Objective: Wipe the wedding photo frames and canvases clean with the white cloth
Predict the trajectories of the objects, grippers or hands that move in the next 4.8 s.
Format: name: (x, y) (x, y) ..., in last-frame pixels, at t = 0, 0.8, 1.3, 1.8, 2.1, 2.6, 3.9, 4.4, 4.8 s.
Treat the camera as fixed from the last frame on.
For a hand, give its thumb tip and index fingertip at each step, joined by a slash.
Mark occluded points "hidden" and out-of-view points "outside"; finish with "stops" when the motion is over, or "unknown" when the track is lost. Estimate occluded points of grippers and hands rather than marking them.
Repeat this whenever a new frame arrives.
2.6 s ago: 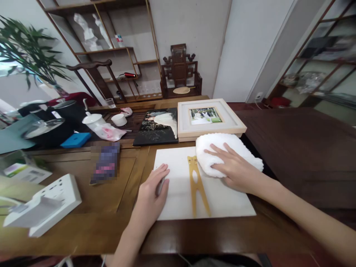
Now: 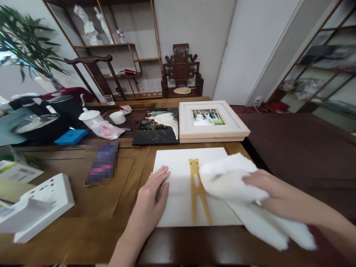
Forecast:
white cloth: (242, 191) (242, 139) (223, 160) (210, 158) (221, 214) (203, 157) (205, 183) (177, 152) (249, 166)
right hand: (257, 200)/(235, 189) (249, 155)/(238, 141) (228, 175)/(214, 179) (207, 182)/(192, 176) (204, 245)/(199, 236) (191, 181)/(182, 174) (212, 214)/(199, 215) (165, 163)/(165, 165) (232, 160)/(229, 164)

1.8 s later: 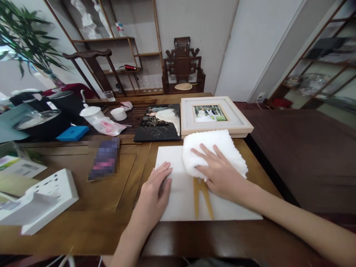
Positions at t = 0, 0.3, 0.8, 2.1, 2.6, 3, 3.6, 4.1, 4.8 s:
white cloth: (212, 154) (224, 209) (206, 153) (208, 178) (180, 148) (253, 162) (233, 163) (235, 167) (251, 208)
right hand: (210, 178)/(195, 172) (207, 238)/(202, 230) (194, 177)/(184, 170) (215, 209)/(202, 210) (168, 158)/(167, 160) (236, 156)/(232, 160) (237, 190)/(217, 186) (239, 195)/(225, 192) (280, 242)/(253, 243)

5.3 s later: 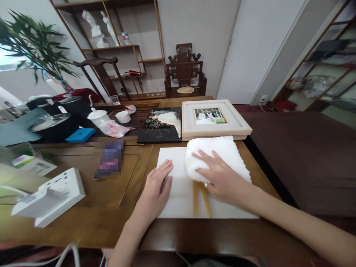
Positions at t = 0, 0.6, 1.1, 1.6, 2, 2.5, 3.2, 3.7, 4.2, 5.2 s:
white cloth: (216, 159) (215, 162) (217, 212) (202, 158) (193, 194) (201, 154) (242, 156) (235, 148) (245, 186) (256, 211)
left hand: (170, 178)/(175, 166) (170, 177)/(175, 166) (170, 178)/(175, 166) (168, 175)/(173, 164) (162, 173)/(170, 163) (171, 177)/(176, 171) stops
right hand: (208, 182)/(193, 175) (203, 173)/(192, 167) (208, 246)/(201, 249) (191, 177)/(180, 167) (200, 237)/(183, 232) (191, 166)/(184, 162) (234, 161)/(214, 160) (228, 161)/(221, 167) (254, 216)/(228, 212) (272, 249)/(246, 243)

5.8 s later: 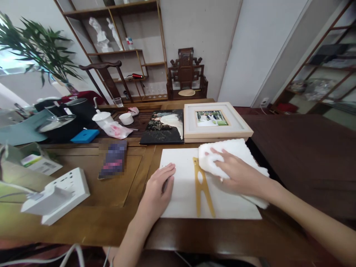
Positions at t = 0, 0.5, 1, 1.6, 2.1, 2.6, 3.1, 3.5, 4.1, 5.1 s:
white cloth: (229, 162) (238, 172) (226, 205) (210, 161) (211, 200) (192, 173) (207, 168) (182, 152) (269, 148) (258, 211)
left hand: (173, 177)/(179, 170) (173, 177)/(179, 170) (172, 178)/(178, 168) (172, 176)/(173, 164) (172, 176)/(174, 165) (164, 173)/(168, 157) (171, 176)/(175, 167) (170, 176)/(176, 167) (172, 178)/(176, 167) (172, 177)/(175, 166)
right hand: (223, 178)/(211, 171) (223, 172)/(219, 177) (210, 235)/(200, 219) (196, 174)/(188, 169) (213, 238)/(196, 228) (182, 208)/(172, 196) (205, 192)/(200, 190) (166, 158)/(169, 159) (254, 146)/(266, 151) (271, 252)/(256, 257)

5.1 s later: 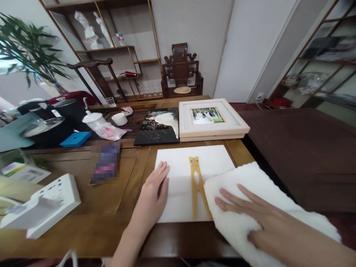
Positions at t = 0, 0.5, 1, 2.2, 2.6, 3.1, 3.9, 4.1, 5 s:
white cloth: (256, 211) (225, 156) (246, 201) (231, 171) (220, 180) (216, 173) (206, 182) (200, 163) (197, 133)
right hand: (271, 254)/(255, 261) (209, 167)/(207, 166) (245, 229)/(235, 227) (210, 159)/(215, 170) (209, 212)/(199, 209) (193, 164)/(200, 173) (187, 191)/(190, 192) (177, 163)/(180, 167) (192, 145)/(191, 147)

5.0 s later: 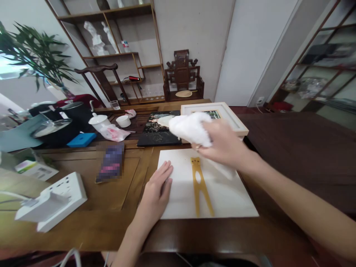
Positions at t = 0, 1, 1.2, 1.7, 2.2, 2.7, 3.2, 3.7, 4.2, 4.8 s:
white cloth: (198, 133) (253, 156) (228, 155) (244, 191) (226, 156) (240, 194) (217, 161) (228, 198) (214, 176) (208, 158)
right hand: (194, 144)/(193, 147) (245, 166)/(237, 167) (227, 172)/(217, 173) (274, 241)/(254, 243) (221, 174)/(213, 172) (246, 212)/(241, 202) (211, 176)/(204, 176) (237, 233)/(222, 230) (211, 203)/(197, 201) (210, 176)/(193, 164)

